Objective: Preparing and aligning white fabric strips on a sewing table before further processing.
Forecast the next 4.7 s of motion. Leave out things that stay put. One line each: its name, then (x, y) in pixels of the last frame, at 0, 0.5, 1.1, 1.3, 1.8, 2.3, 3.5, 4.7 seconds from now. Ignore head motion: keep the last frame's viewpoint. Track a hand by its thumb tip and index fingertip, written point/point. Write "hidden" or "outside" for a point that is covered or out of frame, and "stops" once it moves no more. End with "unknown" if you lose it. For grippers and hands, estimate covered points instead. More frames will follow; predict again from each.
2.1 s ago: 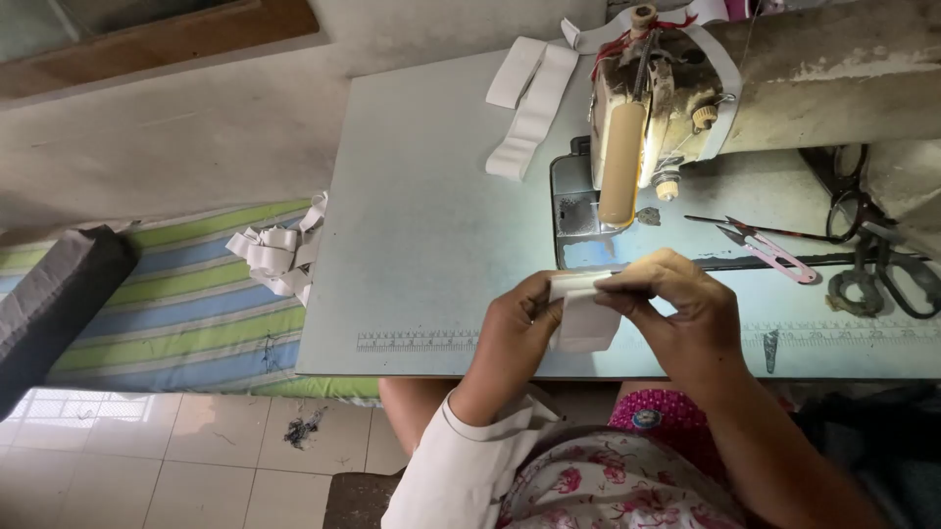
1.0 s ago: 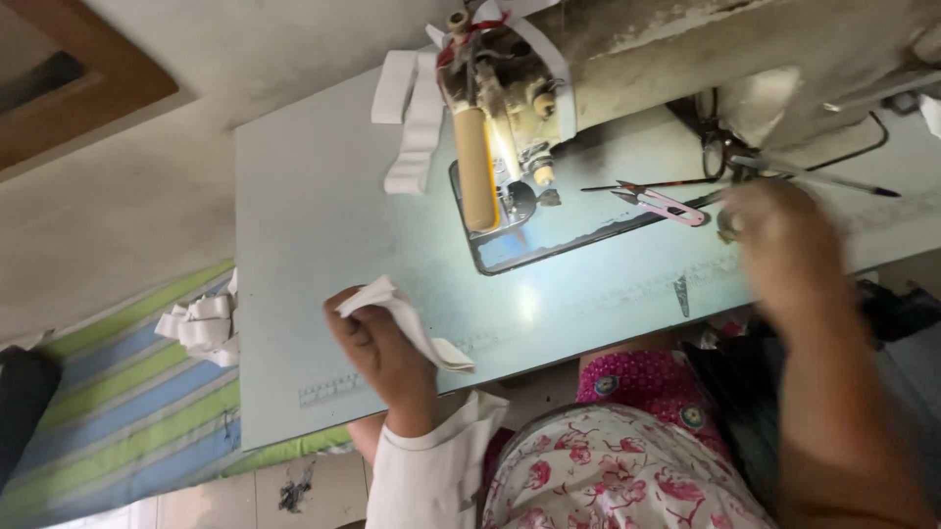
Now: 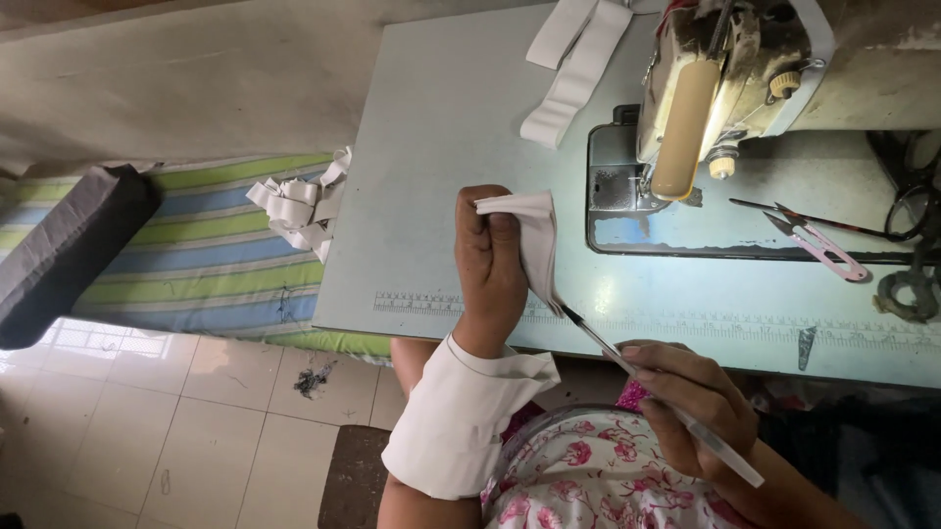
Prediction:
white elastic strip loop: (537, 247) (551, 251) (581, 270) (569, 265) (531, 255) (570, 261) (568, 292) (540, 322)
clear ballpoint pen: (659, 394) (658, 399) (653, 350) (669, 366) (706, 443) (652, 395) (699, 381) (769, 374)
left hand: (496, 210)/(510, 210) (515, 215)/(527, 216) (547, 236)/(555, 236) (535, 229)/(543, 228) (493, 208)/(509, 211) (540, 220)/(552, 215) (560, 237)/(565, 222) (544, 259)/(551, 253)
right hand: (652, 402)/(647, 377) (640, 401)/(639, 379) (609, 326)/(623, 321) (644, 353)/(655, 348) (700, 429)/(718, 424) (634, 373)/(634, 364) (668, 380)/(667, 359) (719, 334)/(712, 362)

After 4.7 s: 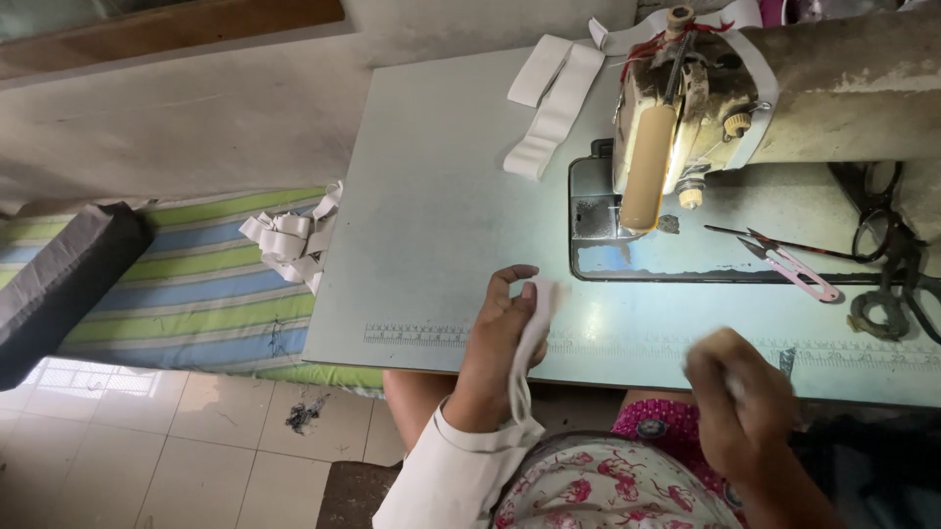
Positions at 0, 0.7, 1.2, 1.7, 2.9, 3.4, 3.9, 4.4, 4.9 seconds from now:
white elastic strip loop: (529, 345) (537, 150) stops
clear ballpoint pen: (735, 385) (520, 372) (595, 343) (686, 344) (657, 340) (623, 380) (780, 342) (800, 373) (694, 417)
white elastic strip loop: hidden hidden (499, 378) (547, 337) (588, 373) (560, 327) (572, 305) (588, 310) (563, 329)
left hand: (529, 283)/(536, 277) (446, 216)/(457, 189) (538, 242)/(543, 207) (522, 340)/(516, 244) (592, 360)/(571, 314) (470, 291)/(485, 289) (418, 277)/(425, 275) (430, 254)/(437, 257) (468, 250)/(475, 232)
right hand: (698, 351)/(694, 378) (491, 383)/(487, 350) (557, 351)/(563, 353) (641, 363)/(648, 335) (601, 339)/(610, 354) (605, 383)/(612, 361) (702, 330)/(726, 319) (727, 353)/(727, 324) (714, 412)/(635, 392)

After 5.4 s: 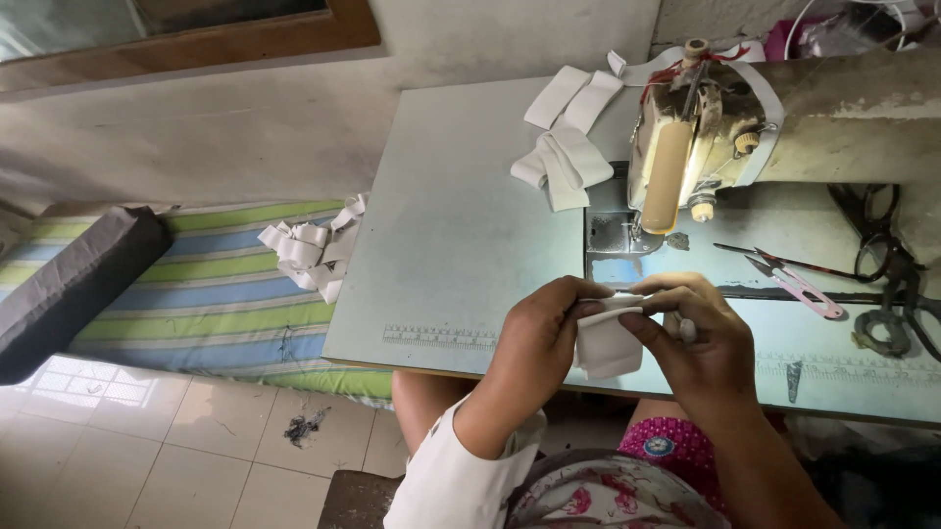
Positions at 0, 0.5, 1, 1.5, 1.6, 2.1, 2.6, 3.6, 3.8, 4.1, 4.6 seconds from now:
clear ballpoint pen: (682, 328) (613, 346) (588, 389) (655, 441) (634, 432) (617, 377) (645, 400) (626, 384) (625, 368) (634, 365) (675, 390)
white elastic strip loop: (609, 335) (604, 315) (541, 306) (527, 287) (535, 291) (562, 299) (537, 292) (570, 295) (557, 302) (572, 307) (557, 320)
left hand: (590, 298)/(605, 293) (572, 297)/(590, 306) (501, 260)/(515, 260) (489, 238)/(512, 240) (501, 240)/(520, 241) (529, 260)/(538, 261) (499, 258)/(516, 257) (537, 265)/(551, 261) (518, 270)/(532, 273) (534, 276)/(546, 277) (534, 253)/(550, 249)
right hand: (626, 317)/(636, 313) (600, 341)/(627, 302) (576, 388)/(592, 386) (661, 465)/(667, 444) (635, 454)/(638, 435) (598, 374)/(594, 361) (639, 398)/(630, 388) (612, 376)/(607, 367) (609, 369)/(603, 357) (614, 362)/(612, 352) (659, 398)/(650, 377)

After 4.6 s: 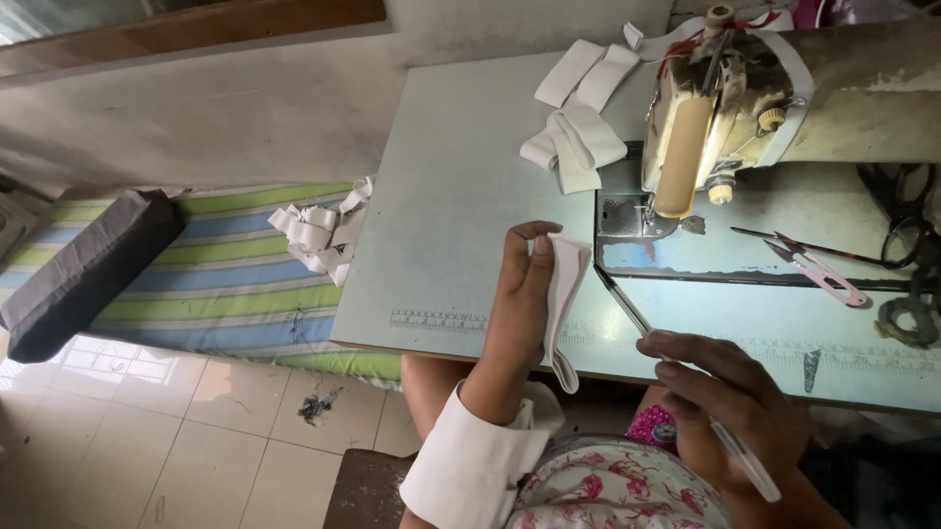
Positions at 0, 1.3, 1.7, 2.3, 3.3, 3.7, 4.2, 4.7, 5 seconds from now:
clear ballpoint pen: (684, 379) (644, 338) (583, 333) (750, 264) (773, 268) (698, 318) (680, 331) (629, 364) (758, 344)
white elastic strip loop: (563, 306) (568, 363) (592, 94) stops
white elastic strip loop: hidden hidden hidden (670, 307) (672, 324) (612, 314) (622, 346) (602, 306) (575, 276)
left hand: (541, 237)/(557, 232) (580, 339)/(579, 325) (540, 116)/(512, 81) (627, 334)/(677, 316) (654, 371)/(634, 372) (569, 267)/(576, 295) (625, 324)/(641, 305) (501, 259)/(535, 242) (425, 225)/(427, 221)
right hand: (667, 387)/(658, 366) (618, 353)/(622, 335) (554, 361)/(555, 314) (699, 265)/(704, 275) (734, 269)/(726, 260) (644, 317)/(642, 318) (654, 326)/(638, 332) (626, 376)/(642, 362) (719, 339)/(713, 322)

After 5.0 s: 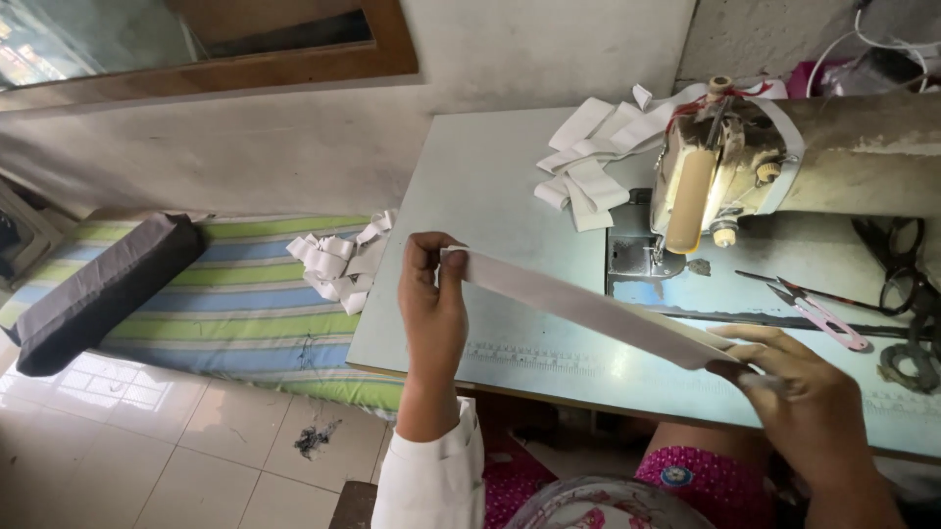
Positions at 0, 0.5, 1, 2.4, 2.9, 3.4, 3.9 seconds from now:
clear ballpoint pen: (765, 384) (856, 369) (684, 492) (581, 420) (686, 466) (655, 426) (710, 456)
white elastic strip loop: (588, 309) (645, 320) (588, 352) (558, 313) (551, 295) (580, 331) (555, 309)
left hand: (452, 254)/(454, 250) (495, 298)/(504, 292) (556, 267)/(553, 253) (522, 276)/(532, 276) (521, 252)/(532, 253) (544, 295)/(556, 296) (524, 269)/(533, 272)
right hand: (726, 378)/(720, 361) (782, 343)/(793, 340) (641, 488)/(614, 449) (578, 393)/(590, 391) (684, 475)/(697, 467) (633, 410)/(628, 408) (696, 447)/(702, 445)

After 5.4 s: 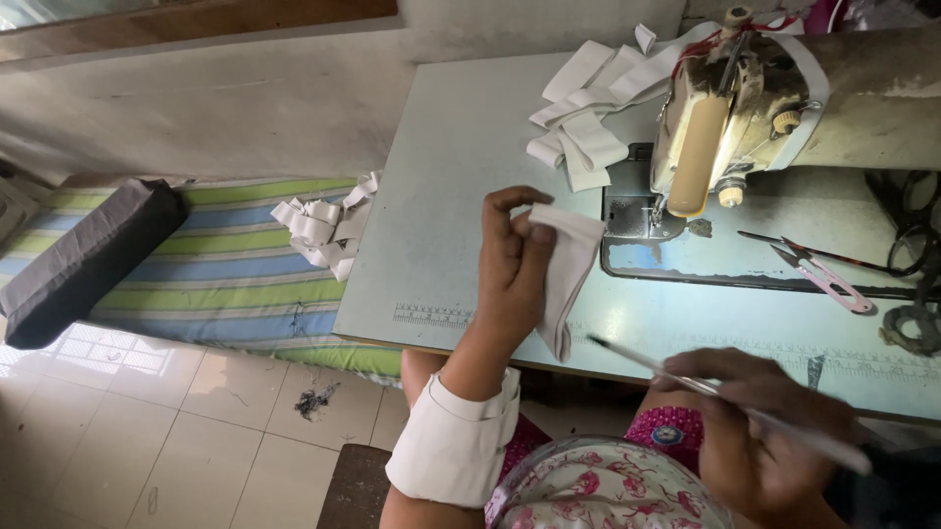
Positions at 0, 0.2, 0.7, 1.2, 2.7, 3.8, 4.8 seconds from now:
clear ballpoint pen: (728, 401) (711, 398) (689, 411) (704, 351) (648, 277) (650, 360) (654, 342)
white elastic strip loop: (568, 272) (578, 301) (600, 324) (549, 304) (610, 67) stops
white elastic strip loop: hidden hidden hidden hidden (564, 318) (597, 331) (633, 333)
left hand: (540, 230)/(541, 211) (558, 236)/(562, 219) (585, 263)/(582, 236) (539, 243)/(541, 237) (617, 261)/(629, 257) (600, 274)/(584, 264) (613, 311)/(618, 319)
right hand: (694, 389)/(699, 382) (699, 405)/(698, 396) (634, 372)/(643, 355) (674, 410)/(680, 399) (616, 282)/(624, 309) (610, 375)/(611, 363) (639, 342)/(655, 339)

